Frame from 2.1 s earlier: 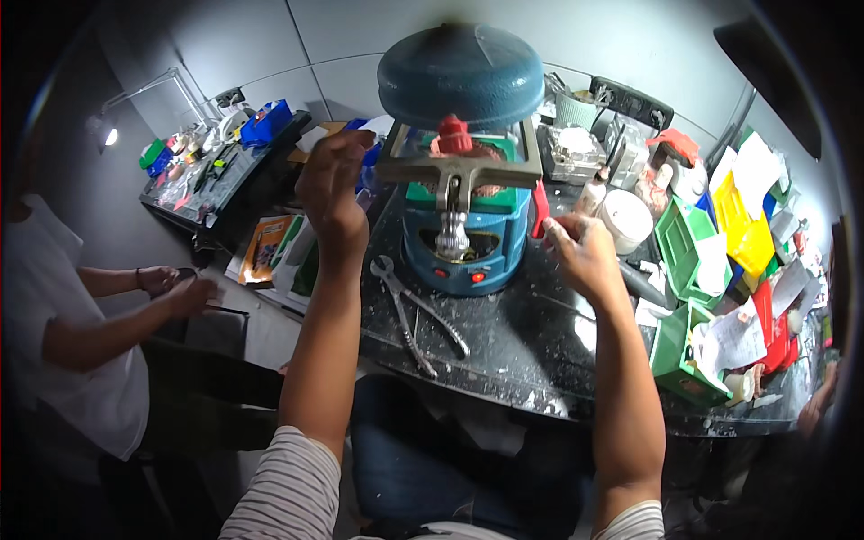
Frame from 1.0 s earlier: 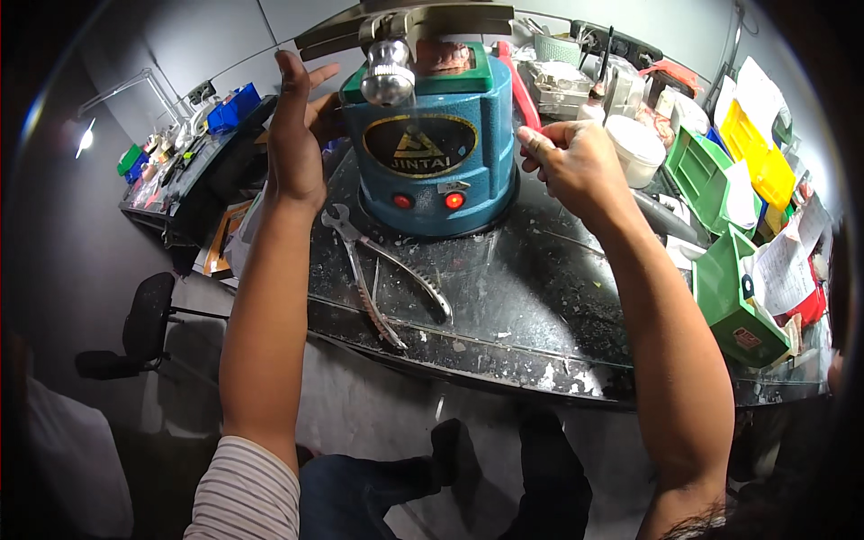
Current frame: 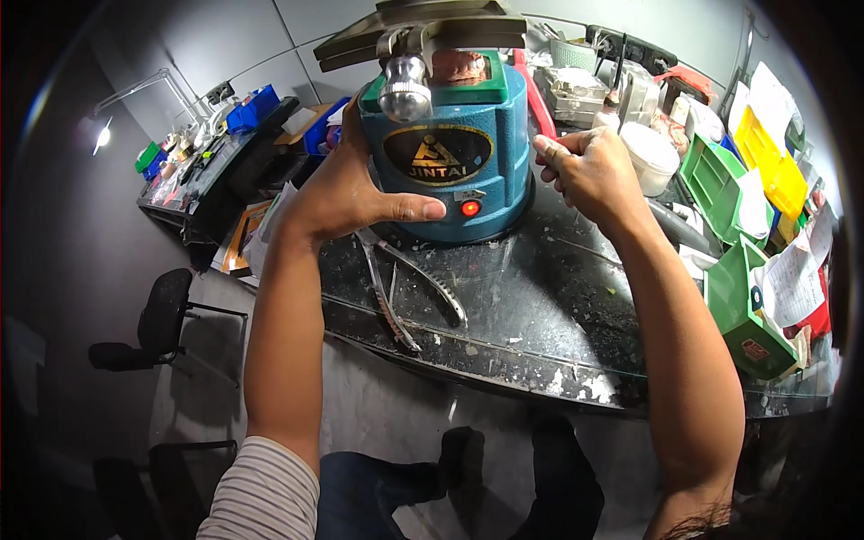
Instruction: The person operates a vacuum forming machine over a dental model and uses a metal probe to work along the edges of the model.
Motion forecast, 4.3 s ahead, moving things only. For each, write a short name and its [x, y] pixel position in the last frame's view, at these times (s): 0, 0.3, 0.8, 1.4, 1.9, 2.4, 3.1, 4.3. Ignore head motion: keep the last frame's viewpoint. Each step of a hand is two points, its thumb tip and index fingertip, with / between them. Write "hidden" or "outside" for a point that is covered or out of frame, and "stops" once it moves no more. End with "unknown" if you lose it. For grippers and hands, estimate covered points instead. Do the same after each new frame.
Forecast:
red lever handle: [536, 101] [536, 101] [535, 100] [538, 115] [545, 117] hidden hidden hidden
left hand: [438, 221]/[396, 96] [434, 220]/[390, 96] [430, 222]/[393, 99] [435, 230]/[378, 94] [435, 223]/[380, 83] [447, 214]/[391, 71] [455, 218]/[417, 80] [456, 214]/[400, 78]
right hand: [537, 140]/[545, 164] [537, 140]/[545, 164] [536, 140]/[544, 162] [533, 153]/[544, 165] [539, 151]/[551, 165] [556, 144]/[561, 171] stops

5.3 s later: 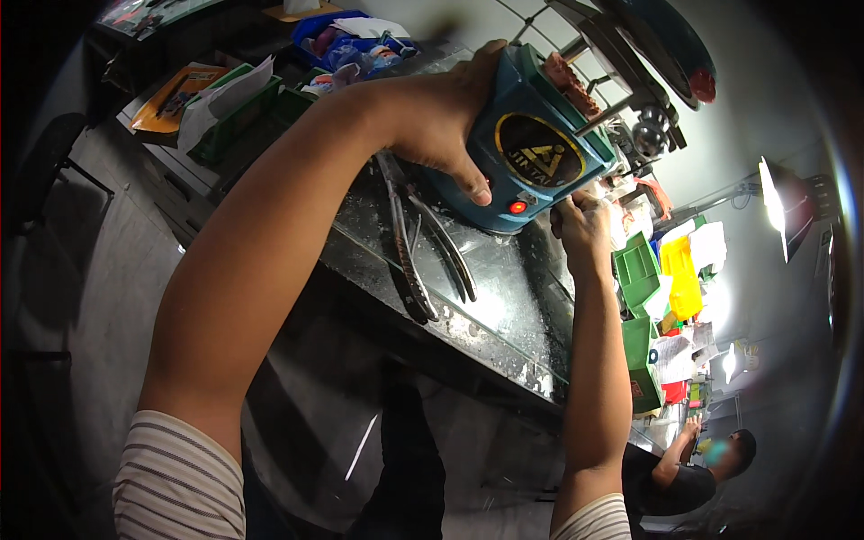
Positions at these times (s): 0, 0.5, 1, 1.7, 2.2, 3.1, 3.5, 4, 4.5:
red lever handle: hidden [555, 162] [556, 145] [555, 141] [556, 141] [556, 141] [558, 142] [558, 142] [551, 147]
left hand: [474, 191]/[530, 55] [455, 199]/[503, 56] [450, 195]/[481, 62] stops
right hand: [556, 184]/[544, 204] [537, 178]/[531, 190] stops

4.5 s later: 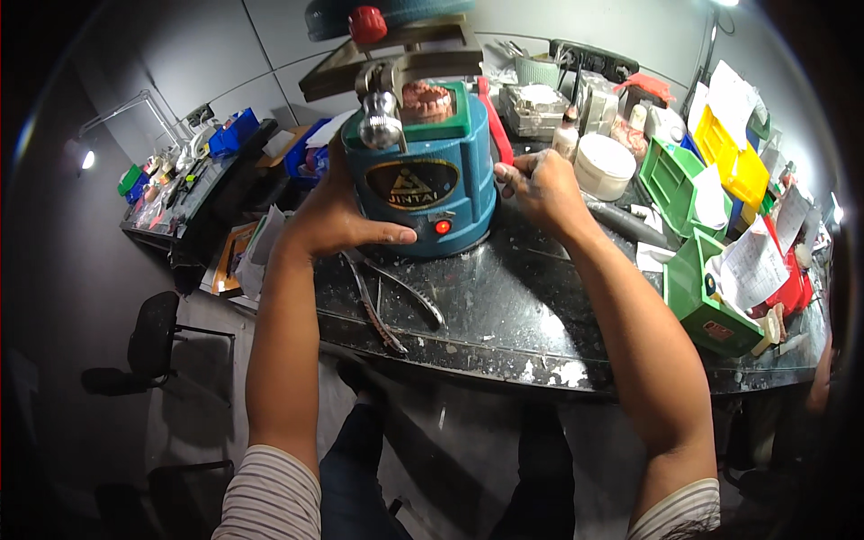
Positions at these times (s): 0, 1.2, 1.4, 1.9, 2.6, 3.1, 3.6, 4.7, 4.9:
left hand: [409, 240]/[371, 130] [407, 240]/[366, 127] [411, 239]/[366, 124] [463, 225]/[456, 135] [475, 225]/[471, 116] [438, 220]/[381, 113] [440, 227]/[378, 116] stops
right hand: [496, 169]/[509, 179] [492, 167]/[504, 179] [496, 167]/[507, 179] [541, 172]/[548, 177] [604, 179]/[594, 166] [546, 163]/[542, 180] [544, 165]/[543, 184] stops

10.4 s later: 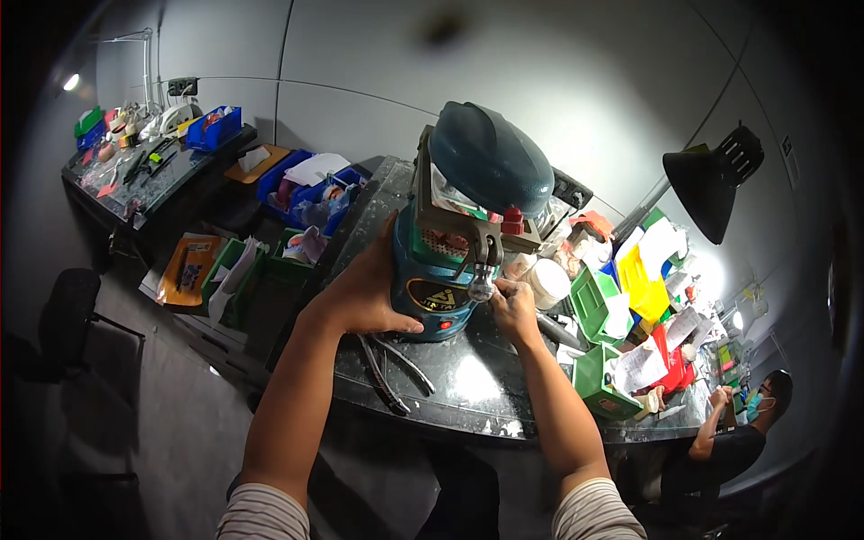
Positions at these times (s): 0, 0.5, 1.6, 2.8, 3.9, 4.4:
metal sheet clamp frame: [462, 205] [462, 205] [462, 205] [469, 197] [449, 222] [449, 222]
left hand: [419, 327]/[405, 209] [428, 312]/[409, 205] [418, 312]/[406, 213] stops
right hand: [484, 285]/[483, 284] [506, 278]/[498, 285] [504, 279]/[495, 286] [504, 276]/[502, 280] [439, 333]/[469, 286] [464, 328]/[486, 288]

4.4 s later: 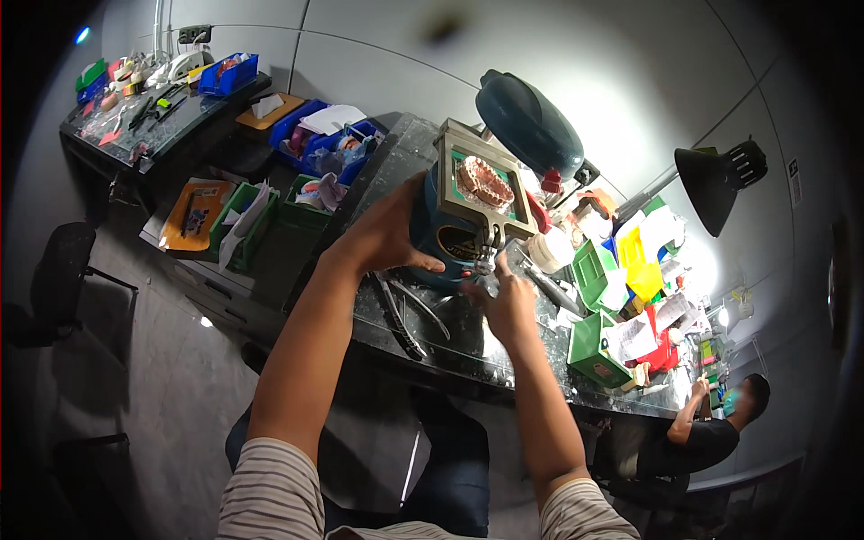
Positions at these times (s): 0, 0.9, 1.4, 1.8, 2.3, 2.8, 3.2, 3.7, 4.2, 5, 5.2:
teal heater hood: [529, 124] [552, 130] [555, 124] [544, 115] stops
left hand: [441, 269]/[431, 170] [444, 272]/[435, 170] [441, 271]/[438, 171] [440, 265]/[432, 171] [442, 288]/[418, 214] [371, 271]/[338, 233] [391, 273]/[347, 225] [383, 267]/[347, 220] [366, 261]/[337, 221] [355, 264]/[321, 241] [360, 272]/[322, 245]
right hand: [479, 284]/[504, 249] [615, 202]/[619, 203] [598, 196]/[611, 175] [545, 260]/[556, 245] [555, 297]/[571, 286] [565, 368]/[571, 353] [554, 392]/[547, 375] [532, 370]/[532, 344] [517, 370]/[517, 354] [533, 366]/[534, 352] [536, 369]/[535, 351]

